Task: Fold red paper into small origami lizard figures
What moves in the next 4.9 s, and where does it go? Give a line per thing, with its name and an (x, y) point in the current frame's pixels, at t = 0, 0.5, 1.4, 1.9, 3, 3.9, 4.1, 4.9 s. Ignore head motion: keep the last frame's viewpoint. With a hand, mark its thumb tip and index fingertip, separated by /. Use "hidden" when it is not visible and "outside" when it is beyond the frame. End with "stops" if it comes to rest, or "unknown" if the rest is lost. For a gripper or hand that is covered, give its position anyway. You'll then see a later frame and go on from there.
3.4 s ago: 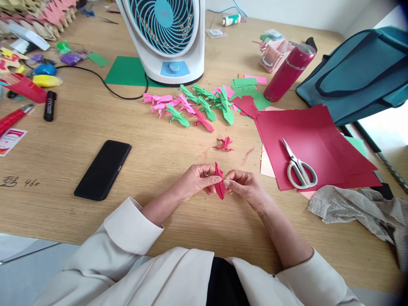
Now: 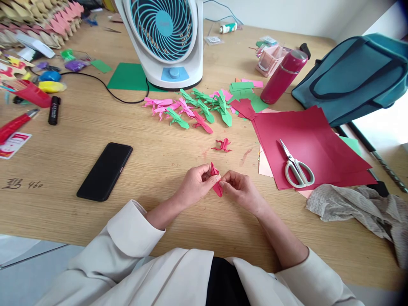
left hand: (221, 177)/(218, 179) (219, 174)/(215, 176) (220, 177)/(217, 179) (216, 169)/(210, 174) (221, 179)/(218, 181) (221, 175)/(222, 180) (222, 175)/(220, 183) (218, 173)/(218, 180)

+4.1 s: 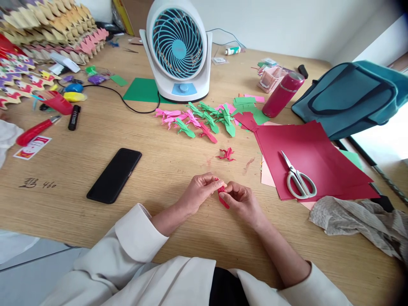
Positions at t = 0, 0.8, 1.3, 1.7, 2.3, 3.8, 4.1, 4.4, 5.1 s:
left hand: (226, 182)/(224, 190) (223, 180)/(222, 187) (215, 169)/(221, 174) (230, 186)/(226, 188) (231, 189)/(222, 188) (222, 200)/(225, 203) (217, 207)/(225, 202) (212, 208)/(223, 201) (212, 209)/(223, 201)
right hand: (220, 194)/(224, 199) (219, 194)/(224, 199) (220, 193)/(225, 197) (225, 190)/(228, 194) (228, 189)/(229, 192) (235, 196)/(231, 197) (234, 195)/(233, 198) (234, 196)/(236, 198) (229, 197)/(234, 199)

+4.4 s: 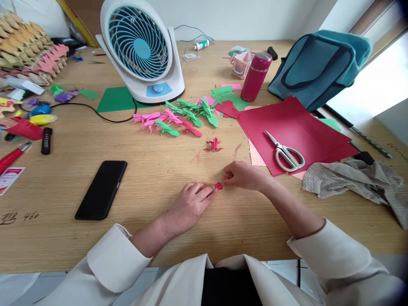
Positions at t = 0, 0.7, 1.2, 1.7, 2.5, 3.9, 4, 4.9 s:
right hand: (228, 184)/(230, 185) (224, 186)/(228, 186) (221, 186)/(228, 185) (219, 187)/(227, 187) (224, 186)/(223, 189) (224, 199)/(223, 200) (224, 200)/(222, 200) (232, 208)/(225, 199)

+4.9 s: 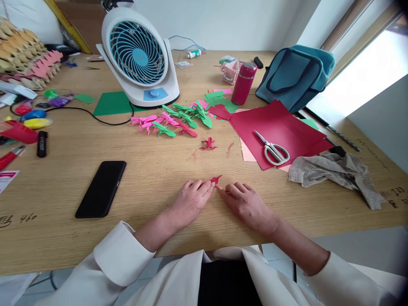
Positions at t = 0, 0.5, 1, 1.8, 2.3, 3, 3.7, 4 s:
left hand: (204, 196)/(215, 185) (214, 197)/(218, 187) (216, 197)/(217, 193) (207, 200)/(214, 192) (211, 199)/(217, 191) (213, 180)/(212, 180) (214, 180)/(214, 183) (217, 181)/(214, 183)
right hand: (228, 200)/(221, 193) (233, 192)/(226, 184) (223, 199)/(215, 185) (224, 199)/(213, 192) stops

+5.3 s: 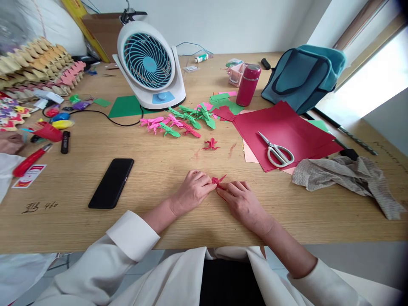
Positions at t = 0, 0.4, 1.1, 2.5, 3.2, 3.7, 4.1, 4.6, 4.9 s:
red origami lizard body: (216, 183) (216, 183) (216, 183) (216, 184) (227, 181) (222, 184) (217, 174) (201, 163) (204, 166)
left hand: (212, 188)/(217, 188) (210, 194)/(217, 186) (208, 197)/(216, 186) (204, 189)/(208, 187) (212, 182)/(218, 180) (225, 187)/(221, 184) (221, 174)/(216, 173) (205, 160)/(203, 163) (207, 164)/(207, 166)
right hand: (224, 198)/(215, 190) (224, 197)/(215, 190) (224, 197)/(214, 190) (224, 197)/(215, 191) (227, 187)/(225, 191) (220, 188)/(220, 197) (216, 181)/(215, 185) (203, 162)/(205, 170) (208, 167)/(207, 174)

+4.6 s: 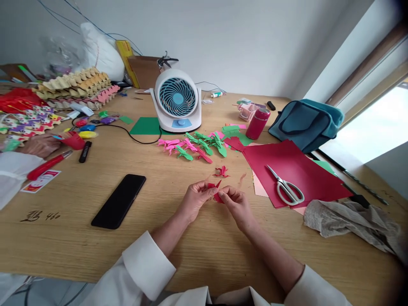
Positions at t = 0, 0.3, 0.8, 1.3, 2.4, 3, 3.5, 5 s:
red origami lizard body: (215, 191) (219, 195) (217, 199) (216, 198) (207, 188) (212, 197) stops
left hand: (220, 189)/(217, 191) (222, 194)/(221, 195) (222, 194)/(220, 195) (222, 194)/(220, 195) (212, 184)/(209, 188) (216, 191)/(215, 195) stops
right hand: (219, 191)/(219, 199) (222, 196)/(220, 203) (226, 194)/(224, 190) (217, 201)/(218, 209) (213, 207)/(215, 220) (218, 213)/(209, 210) (216, 214)/(209, 212) (215, 212)/(215, 207)

